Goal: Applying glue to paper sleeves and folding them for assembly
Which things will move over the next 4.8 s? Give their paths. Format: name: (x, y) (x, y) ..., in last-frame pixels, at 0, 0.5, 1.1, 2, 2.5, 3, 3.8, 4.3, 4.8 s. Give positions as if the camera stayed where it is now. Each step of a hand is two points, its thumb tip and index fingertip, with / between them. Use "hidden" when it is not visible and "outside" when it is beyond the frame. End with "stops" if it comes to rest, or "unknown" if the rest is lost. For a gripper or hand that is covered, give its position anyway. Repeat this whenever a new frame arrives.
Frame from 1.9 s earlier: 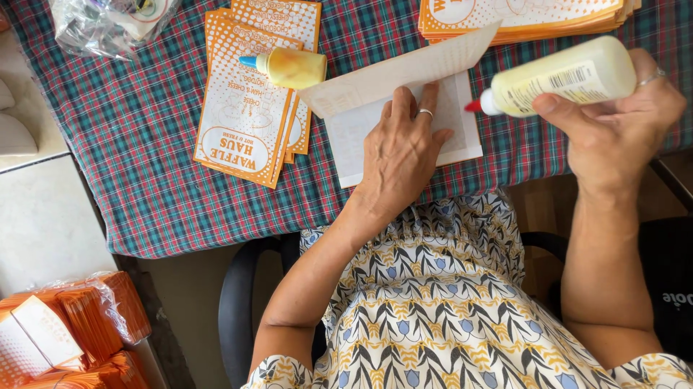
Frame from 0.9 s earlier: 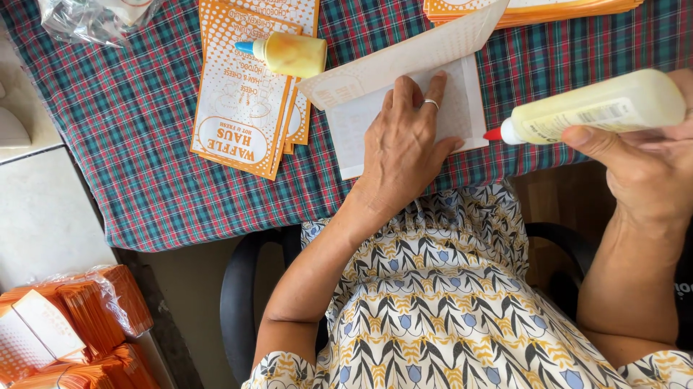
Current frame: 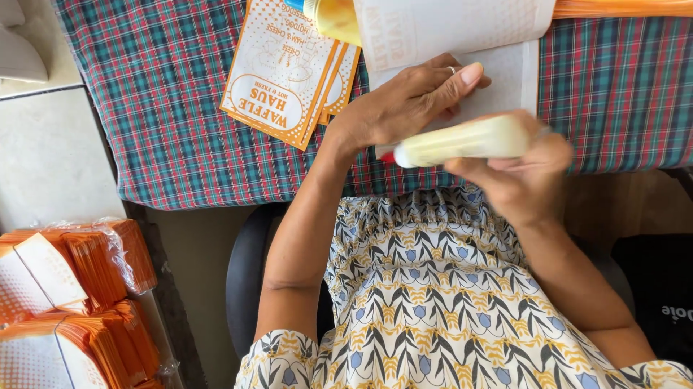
large glue bottle with red nozzle: (463, 142) (690, 84) outside stops
orange and white paper sleeve: (455, 70) (466, 89) (452, 90) (452, 93) (453, 94) (450, 96) (454, 98) (455, 141) (244, 60)
left hand: (471, 76)/(488, 91) (513, 51)/outside (413, 153)/(423, 144) (405, 157)/(416, 142) (403, 153)/(416, 142) (443, 136)/(422, 140) (359, 111)/(354, 70) (473, 217)/(437, 139) (218, 96)/(216, 112)
right hand: (451, 159)/(470, 131) outside (526, 135)/(528, 132) (521, 131)/(522, 131) (517, 128)/(520, 124) (530, 143)/(525, 46) (539, 147)/(533, 46) (502, 171)/(443, 162) (349, 67)/outside

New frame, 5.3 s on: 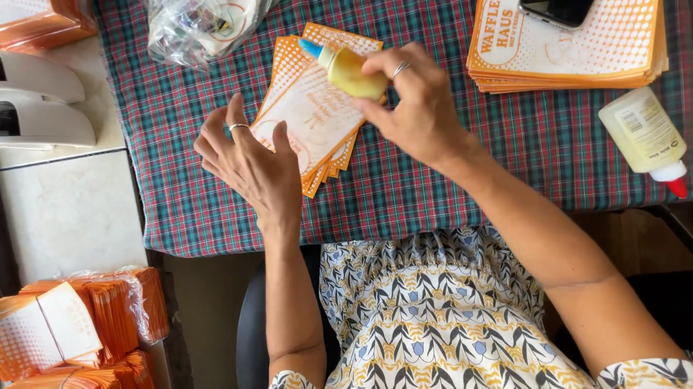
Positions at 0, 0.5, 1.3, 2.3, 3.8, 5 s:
large glue bottle with red nozzle: (643, 134) (643, 134) (643, 134) (643, 134) (639, 140) (592, 123)
small yellow glue bottle with blue nozzle: (351, 71) (346, 96) stops
orange and white paper sleeve: (565, 38) (565, 38) (562, 37) (474, 136) (452, 154) (448, 139)
left hand: (281, 123)/(238, 98) (359, 146)/(346, 131) (409, 164)/(402, 149) (449, 181)/(461, 161) (487, 174)/(479, 137) (491, 184)/(482, 116)
right hand: (355, 103)/(369, 68) (397, 65)/(411, 51) (551, 74)/(548, 57) (579, 163)/(561, 151) (636, 171)/(692, 122) (567, 138)/(603, 118)

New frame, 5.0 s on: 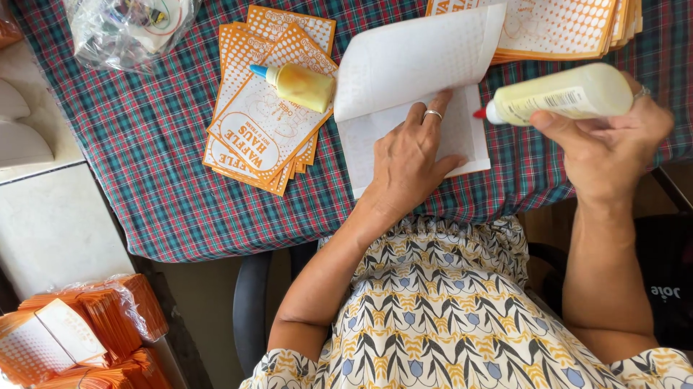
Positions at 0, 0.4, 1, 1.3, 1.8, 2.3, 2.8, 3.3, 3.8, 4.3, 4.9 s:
large glue bottle with red nozzle: (558, 95) (579, 140) (463, 178) (409, 189) (464, 165) (531, 137) (610, 103) stops
orange and white paper sleeve: (412, 121) (412, 122) (410, 118) (409, 119) (409, 146) (432, 137) (415, 137) stops
left hand: (461, 161)/(447, 93) (460, 159)/(446, 93) (431, 120)/(448, 110) (429, 116)/(433, 129) (456, 91)/(442, 41) (450, 196)/(420, 133) (386, 190)/(393, 182) (380, 188)/(388, 178) (379, 190)/(389, 178) (386, 186)/(387, 180) (450, 118)/(446, 84)
right hand: (533, 111)/(570, 87) (553, 153)/(590, 133) (450, 185)/(466, 170) (402, 198)/(412, 175) unknown

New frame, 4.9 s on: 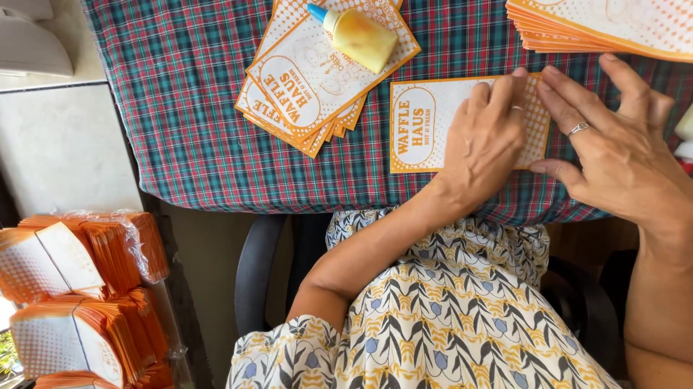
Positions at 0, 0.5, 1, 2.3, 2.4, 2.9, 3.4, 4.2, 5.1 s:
small yellow glue bottle with blue nozzle: (358, 39) (358, 39) (358, 39) (376, 13) outside (362, 38) stops
orange and white paper sleeve: (469, 123) (467, 124) (469, 125) (301, 73) (312, 71) (307, 64) (304, 72) stops
orange and white paper sleeve: (612, 19) (612, 19) (612, 19) (612, 19) (612, 19) outside (544, 100) (502, 122) (491, 122)
left hand: (509, 109)/(516, 70) (424, 127)/(393, 80) (465, 179)/(393, 79) (274, 93)/(235, 52) (282, 90)/(245, 51) (324, 71)/(308, 50) (413, 108)/(416, 87) (462, 130)/(462, 121) (524, 132)/(536, 97)
right hand: (533, 173)/(541, 85) (538, 173)/(545, 84) (550, 179)/(576, 78) (375, 33)/(383, 10) (393, 12)/outside (535, 45)/outside (557, 144)/(524, 125) (620, 147)/(591, 149) outside

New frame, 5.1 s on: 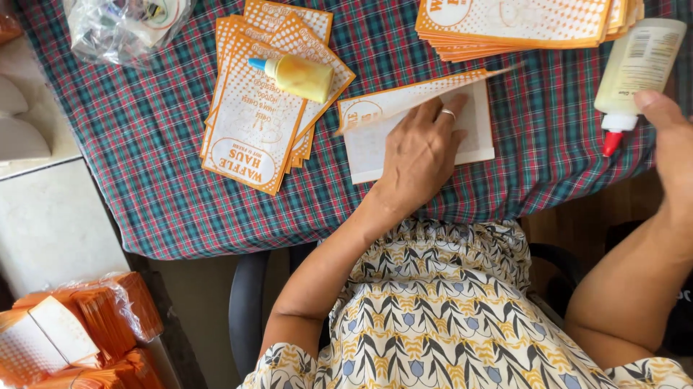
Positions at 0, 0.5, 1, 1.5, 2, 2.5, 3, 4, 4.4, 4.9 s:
large glue bottle with red nozzle: (639, 73) (639, 73) (639, 73) (639, 73) (639, 73) (641, 66) (584, 90) (562, 132) (584, 136) (519, 155)
left hand: (460, 130)/(461, 98) (456, 137)/(445, 107) (468, 133)/(470, 95) (473, 175)/(468, 101) (474, 176)/(470, 96) (471, 142)/(453, 98) (465, 153)/(451, 75) (465, 192)/(440, 92) (460, 161)/(445, 85) (432, 142)/(421, 135)
right hand: (643, 89)/(658, 102) (608, 102)/(617, 83) (482, 157)/(488, 154) (486, 148)/(489, 145) (482, 160)/(494, 144) (619, 87)/(685, 44) (549, 105)/(596, 84) (530, 148)/(569, 131) (558, 154)/(607, 129) (497, 166)/(532, 164)

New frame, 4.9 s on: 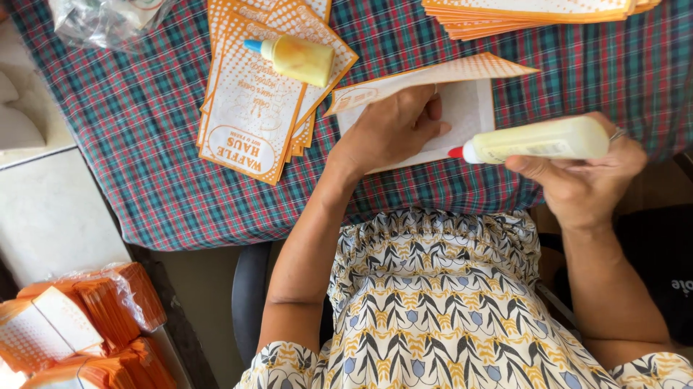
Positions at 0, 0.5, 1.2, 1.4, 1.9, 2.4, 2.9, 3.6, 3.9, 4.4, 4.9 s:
large glue bottle with red nozzle: (536, 142) (412, 164) (614, 76) (620, 78) stops
orange and white paper sleeve: (420, 113) (418, 105) (419, 111) (416, 111) (417, 111) (416, 111) (419, 115) (421, 115) (421, 115) (420, 115) (422, 184)
left hand: (442, 128)/(430, 120) (443, 92)/(465, 69) (406, 182)/(406, 179) (375, 173)/(379, 163) (368, 171)/(379, 162) (371, 171)/(378, 165) (383, 178)/(376, 167) (382, 123)/(396, 88) (401, 128)/(340, 86) (429, 163)/(339, 88) (401, 200)/(414, 167)
right hand: (511, 153)/(549, 151) (400, 180)/(415, 150) (627, 79)/(646, 65) (496, 142)/(495, 137) (485, 145)/(486, 140) (484, 145)/(491, 135) (505, 153)/(484, 74) (500, 153)/(486, 72) (504, 152)/(487, 64) (495, 140)/(496, 66) (416, 83)/(410, 47)

